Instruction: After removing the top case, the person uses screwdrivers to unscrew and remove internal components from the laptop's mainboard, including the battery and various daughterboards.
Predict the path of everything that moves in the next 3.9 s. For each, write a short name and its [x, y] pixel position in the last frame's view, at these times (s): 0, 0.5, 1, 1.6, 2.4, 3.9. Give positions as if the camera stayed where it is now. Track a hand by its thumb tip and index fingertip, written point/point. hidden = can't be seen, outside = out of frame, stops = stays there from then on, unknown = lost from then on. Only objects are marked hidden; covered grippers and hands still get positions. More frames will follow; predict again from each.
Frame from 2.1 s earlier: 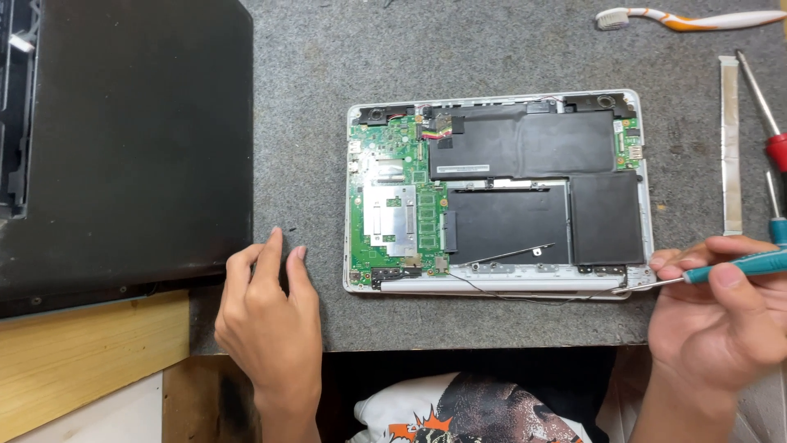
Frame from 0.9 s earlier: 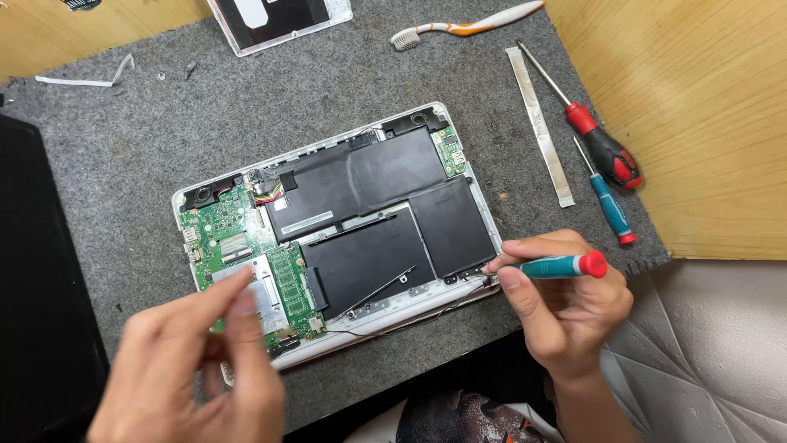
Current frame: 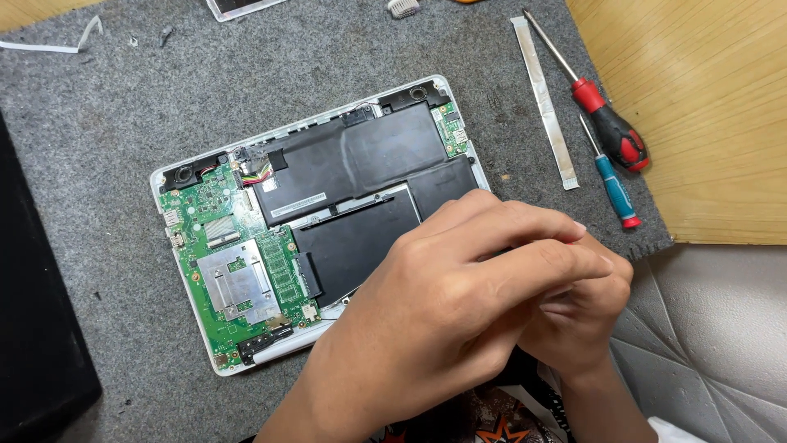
teal precision screwdriver with red cap: [567, 256] [554, 248] [540, 239] [477, 252] [481, 239] [513, 251]
left hand: [513, 279]/[599, 264] [510, 278]/[591, 271] [502, 260]/[555, 260] [511, 257]/[496, 267] [513, 234]/[480, 240] [568, 292]/[561, 216]
right hand: [513, 267]/[535, 276] [495, 274]/[520, 265] [487, 255]/[502, 256] [507, 267]/[461, 256] [490, 243]/[472, 249] [486, 262]/[498, 250]

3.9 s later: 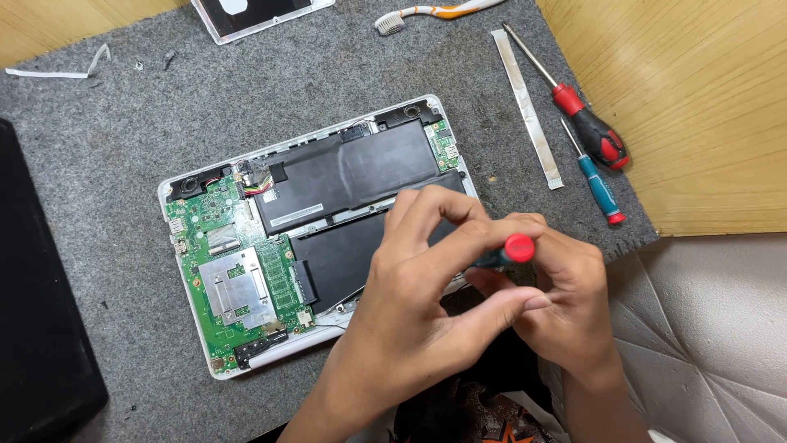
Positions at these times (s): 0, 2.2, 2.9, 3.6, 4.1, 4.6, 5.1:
teal precision screwdriver with red cap: [497, 256] hidden [563, 270] [551, 275] [552, 290] [556, 292] [524, 280]
left hand: [545, 293]/[537, 222] outside/[86, 438] [395, 336]/[413, 327] [568, 281]/[599, 248] [565, 295]/[603, 271] [547, 284]/[590, 275] [540, 290]/[575, 262]

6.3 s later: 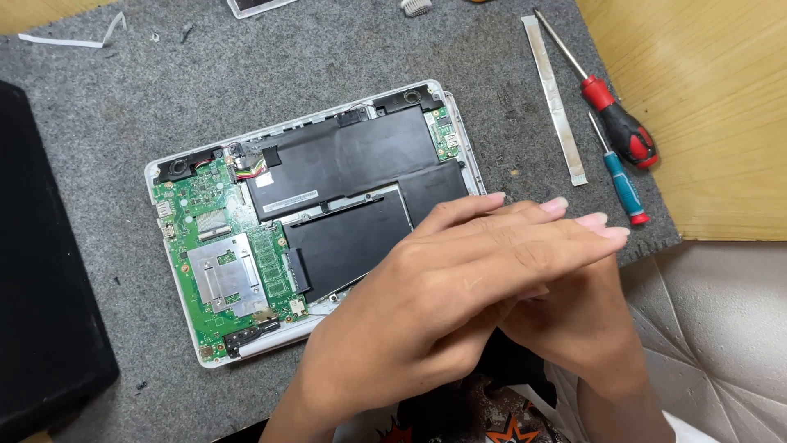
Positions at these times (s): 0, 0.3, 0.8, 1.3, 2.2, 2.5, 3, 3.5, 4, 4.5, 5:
teal precision screwdriver with red cap: [517, 266] [516, 263] [486, 254] [490, 258] [520, 232] [514, 221] [510, 222] [514, 225] [570, 230] [543, 225] [517, 221]
left hand: [478, 297]/[596, 241] [524, 262]/[557, 222] [529, 266]/[508, 251] [537, 263]/[526, 239] [505, 255]/[535, 171] [503, 249]/[526, 192] [494, 242]/[520, 198] [487, 244]/[515, 202] [434, 307]/[449, 293] [112, 417]/[101, 410] [118, 426]/[111, 413]
right hand: [501, 271]/[504, 256] [502, 268]/[530, 284] [487, 266]/[508, 261] [478, 269]/[493, 254] [508, 256]/[570, 174] [498, 244]/[562, 170] [491, 241]/[554, 175] [495, 244]/[562, 182] [549, 252]/[618, 196] unknown

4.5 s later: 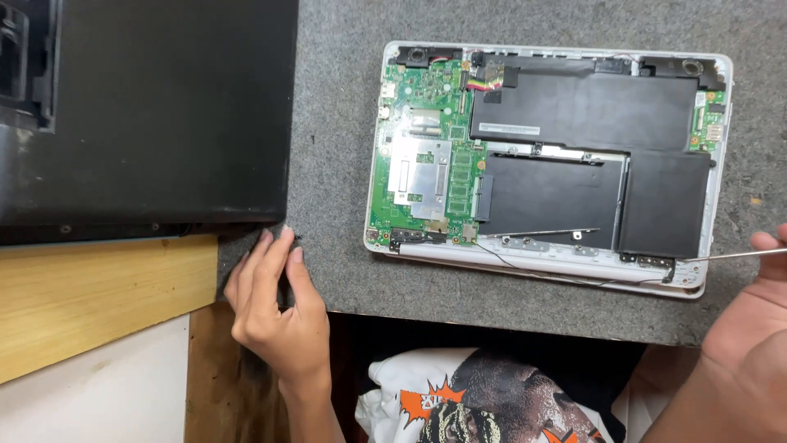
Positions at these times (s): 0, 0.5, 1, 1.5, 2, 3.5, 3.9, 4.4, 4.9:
teal precision screwdriver with red cap: outside outside [775, 224] outside outside outside outside outside outside
opened white laptop with exposed mainboard and battery: [546, 164] [546, 164] [535, 160] [540, 162] [530, 172] stops
left hand: [290, 250]/[289, 239] [291, 259]/[290, 246] [416, 237]/[376, 191] [425, 252]/[403, 217] [485, 240]/[476, 195] outside outside outside outside

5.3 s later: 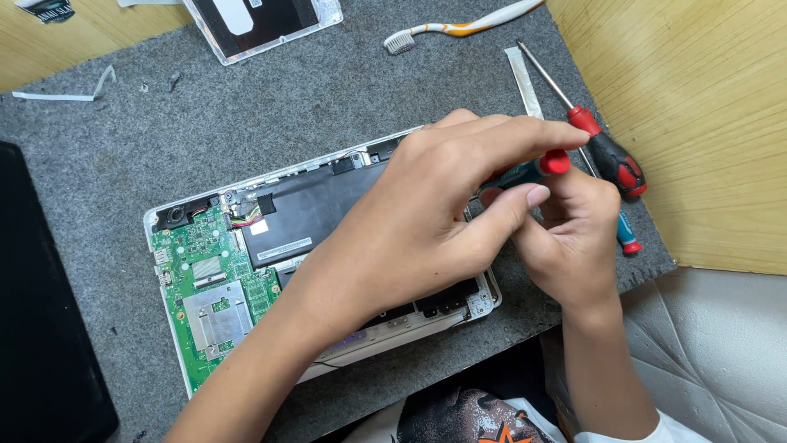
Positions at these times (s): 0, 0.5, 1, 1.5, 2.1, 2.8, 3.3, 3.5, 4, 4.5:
teal precision screwdriver with red cap: [519, 175] [519, 184] [496, 186] [509, 190] [583, 194] [556, 199] [575, 206] [540, 230] [541, 261] [528, 289]
opened white laptop with exposed mainboard and battery: [316, 257] [316, 257] [316, 257] [316, 257] [316, 257] [316, 257] [316, 257] [316, 257] [341, 275] [352, 294]
left hand: [533, 196]/[588, 145] [526, 194]/[584, 162] [538, 205]/[533, 155] [534, 212]/[519, 154] [474, 226]/[509, 164] outside outside/[112, 442] [207, 395]/[153, 377] [279, 385]/[237, 384] [249, 399]/[242, 365]
right hand: [507, 196]/[493, 196] [507, 200]/[495, 190] [487, 196]/[495, 185] [484, 216]/[488, 221] [529, 193]/[530, 168] [560, 192]/[555, 172] [561, 203]/[538, 198] [544, 229]/[509, 231] [548, 264]/[506, 256] [483, 291]/[493, 243]

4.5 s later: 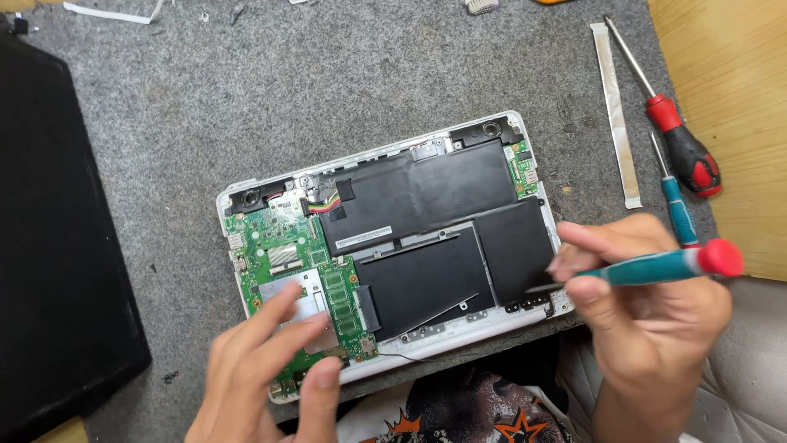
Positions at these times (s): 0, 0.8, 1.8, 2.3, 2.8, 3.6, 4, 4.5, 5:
teal precision screwdriver with red cap: [627, 272] [443, 347] [637, 318] [739, 303] [681, 163] [639, 127] [624, 72] [631, 72] [637, 84]
left hand: [326, 348]/[318, 313] [312, 329]/[327, 321] unknown
right hand: [577, 268]/[587, 220] [419, 351]/[457, 323] [553, 367]/[460, 355] [682, 311]/[754, 280] [679, 159]/[663, 143] [623, 135]/[660, 94] [602, 92]/[613, 52] [599, 95]/[613, 65] [633, 77]/[636, 54]

